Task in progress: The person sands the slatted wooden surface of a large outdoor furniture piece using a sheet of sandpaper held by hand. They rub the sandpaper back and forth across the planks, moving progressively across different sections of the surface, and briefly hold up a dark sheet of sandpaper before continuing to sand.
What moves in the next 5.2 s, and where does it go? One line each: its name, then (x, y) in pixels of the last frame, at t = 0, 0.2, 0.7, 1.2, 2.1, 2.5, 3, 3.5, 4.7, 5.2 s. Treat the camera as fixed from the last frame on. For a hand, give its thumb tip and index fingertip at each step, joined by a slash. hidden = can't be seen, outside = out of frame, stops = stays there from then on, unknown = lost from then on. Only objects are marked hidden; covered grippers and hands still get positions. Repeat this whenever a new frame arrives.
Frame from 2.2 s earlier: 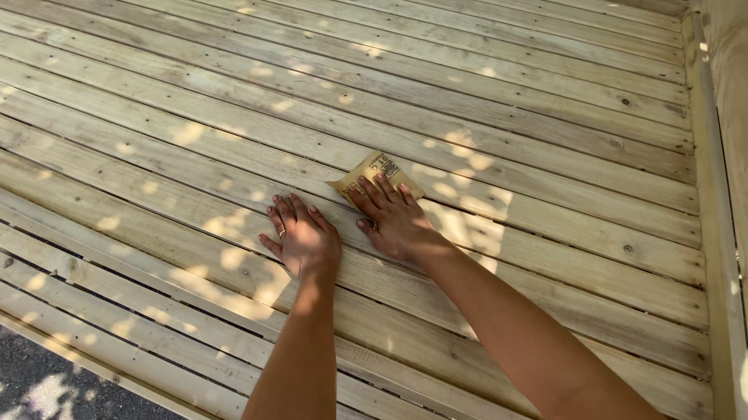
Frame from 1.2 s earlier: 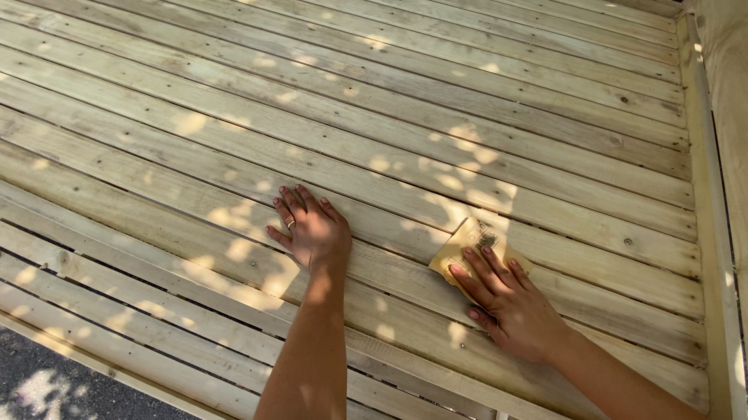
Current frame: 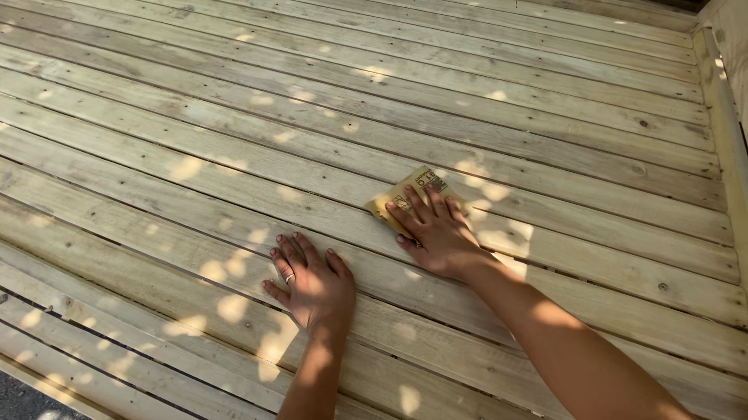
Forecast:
sandpaper sheet with tan printed backing and dark grit side: (415, 201) (342, 154) (523, 256) (335, 149) (351, 147) (552, 204) (358, 175) (349, 129) (352, 145) (524, 175)
left hand: (329, 252)/(294, 233) (328, 256)/(293, 237) (327, 250)/(292, 231) (323, 256)/(288, 237) (321, 257)/(287, 239) (351, 256)/(328, 221) (334, 231)/(305, 206) (333, 146)/(334, 144) (369, 171)/(371, 145) (525, 201)/(539, 186)
right hand: (398, 238)/(391, 206) (323, 186)/(318, 159) (493, 296)/(480, 252) (313, 180)/(309, 155) (329, 173)/(327, 149) (520, 221)/(522, 195) (330, 189)/(340, 172) (461, 199)/(472, 184) (520, 244)/(560, 228) (524, 244)/(580, 236)

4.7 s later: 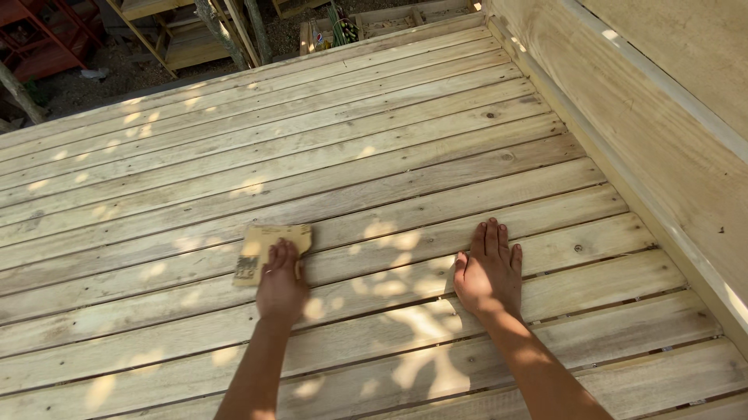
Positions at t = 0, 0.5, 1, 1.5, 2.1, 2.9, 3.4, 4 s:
sandpaper sheet with tan printed backing and dark grit side: (271, 250) (431, 194) (297, 246) (495, 176) (187, 280) (194, 263) (424, 199) (253, 254)
left hand: (300, 264)/(289, 240) (445, 217)/(449, 196) (321, 264)/(316, 244) (515, 198)/(513, 177) (229, 266)/(212, 251) (232, 263)/(223, 246) (435, 229)/(432, 202) (284, 262)/(270, 243)
right hand: (462, 256)/(484, 224) (465, 254)/(503, 222) (471, 254)/(489, 223) (514, 267)/(509, 271) (455, 255)/(476, 220) (448, 244)/(477, 215) (456, 246)/(476, 214) (454, 246)/(476, 214)

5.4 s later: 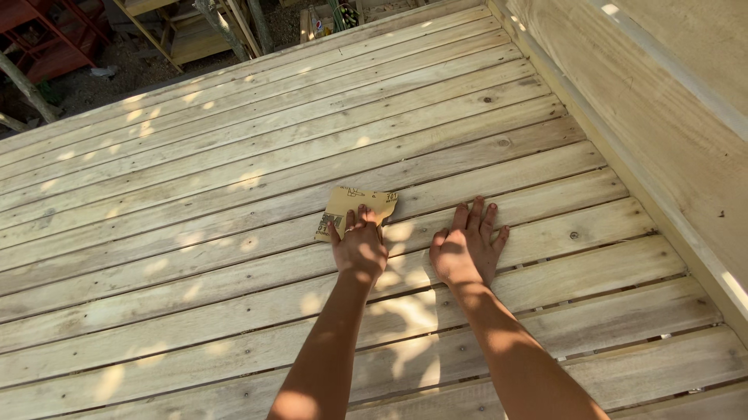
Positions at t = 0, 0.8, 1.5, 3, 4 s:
sandpaper sheet with tan printed backing and dark grit side: (355, 212) (363, 195) (317, 219) (360, 258) (415, 217)
left hand: (376, 232)/(367, 207) (391, 211)/(381, 184) (342, 231)/(332, 212) (388, 279)/(378, 256) (438, 240)/(438, 215)
right hand: (443, 236)/(465, 205) (446, 233)/(466, 200) (447, 234)/(466, 202) (569, 267)/(557, 254) (555, 283)/(556, 255)

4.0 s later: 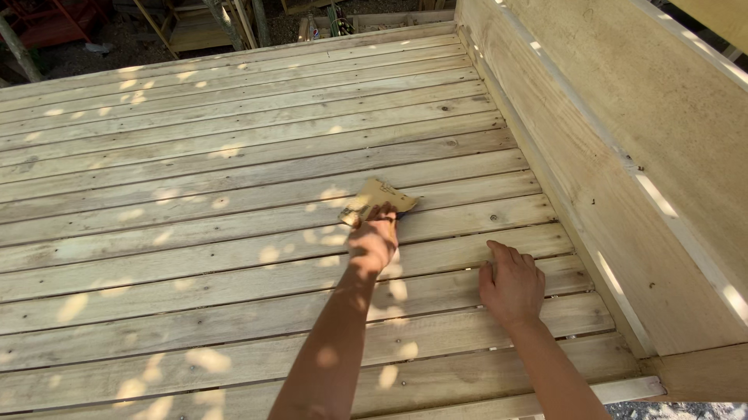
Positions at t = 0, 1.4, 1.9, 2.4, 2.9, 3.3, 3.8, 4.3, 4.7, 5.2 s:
sandpaper sheet with tan printed backing and dark grit side: (376, 204) (475, 165) (233, 215) (449, 194) (214, 278) (381, 268) (416, 271) (112, 322) (119, 332) (200, 355)
left hand: (394, 225)/(397, 205) (491, 181)/(485, 162) (266, 221)/(259, 202) (463, 219)/(460, 197) (248, 287)/(239, 266) (397, 306)/(398, 271) (427, 314)/(436, 278) (113, 333)/(120, 330) (89, 330)/(106, 321) outside
right hand: (486, 268)/(491, 246) (472, 255)/(495, 219) (475, 250)/(496, 221) (472, 252)/(502, 219) (485, 239)/(507, 208) (509, 243)/(534, 204) (461, 239)/(470, 203) (233, 332)/(235, 287) (118, 360)/(153, 336) (219, 394)/(189, 384)

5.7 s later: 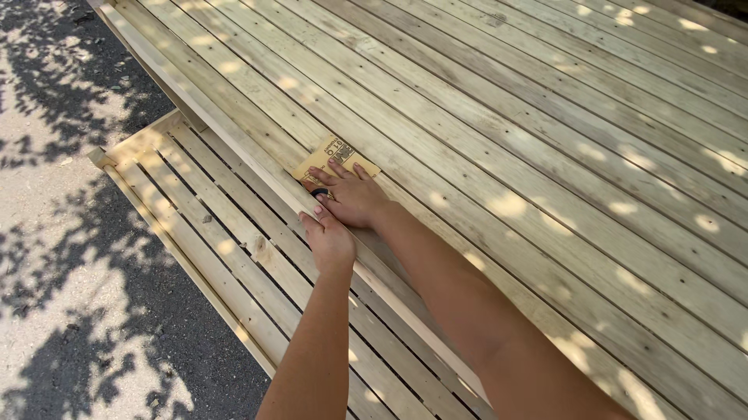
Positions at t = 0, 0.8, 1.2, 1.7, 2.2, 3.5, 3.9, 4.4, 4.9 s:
sandpaper sheet with tan printed backing and dark grit side: (334, 167) (347, 167) (578, 379) (425, 243) (466, 268) (478, 279) (464, 264) (407, 224) outside
left hand: (315, 204)/(297, 211) (321, 213)/(303, 213) (317, 208)/(299, 208) (313, 202)/(296, 202) (311, 202)/(292, 203) (352, 228)/(321, 229) stops
right hand: (313, 201)/(300, 181) (330, 198)/(317, 179) outside/(536, 389) (422, 290)/(407, 262) (465, 313)/(443, 290) (477, 324)/(455, 304) (470, 316)/(450, 298) (407, 261)/(407, 225) outside/(596, 415)

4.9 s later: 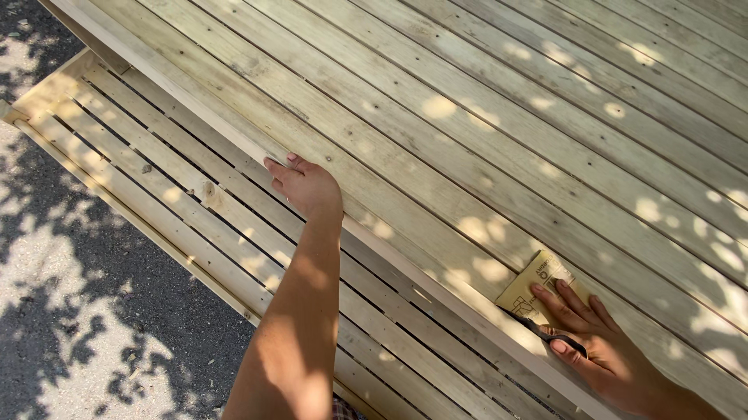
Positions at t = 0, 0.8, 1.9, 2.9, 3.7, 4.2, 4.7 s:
sandpaper sheet with tan printed backing and dark grit side: (542, 293) (492, 239) (405, 181) (426, 186) (393, 159) (266, 68) (438, 185)
left hand: (290, 156)/(264, 161) (294, 158)/(268, 160) (289, 131)/(274, 97) (287, 128)/(269, 97) (272, 115)/(247, 85) (265, 113)/(242, 88) (281, 123)/(263, 99)
right hand: (543, 334)/(522, 293) (484, 280)/(468, 259) (392, 215)/(376, 193) (397, 213)/(389, 179) (372, 189)/(361, 159) (248, 101)/(242, 78) (411, 214)/(405, 180)

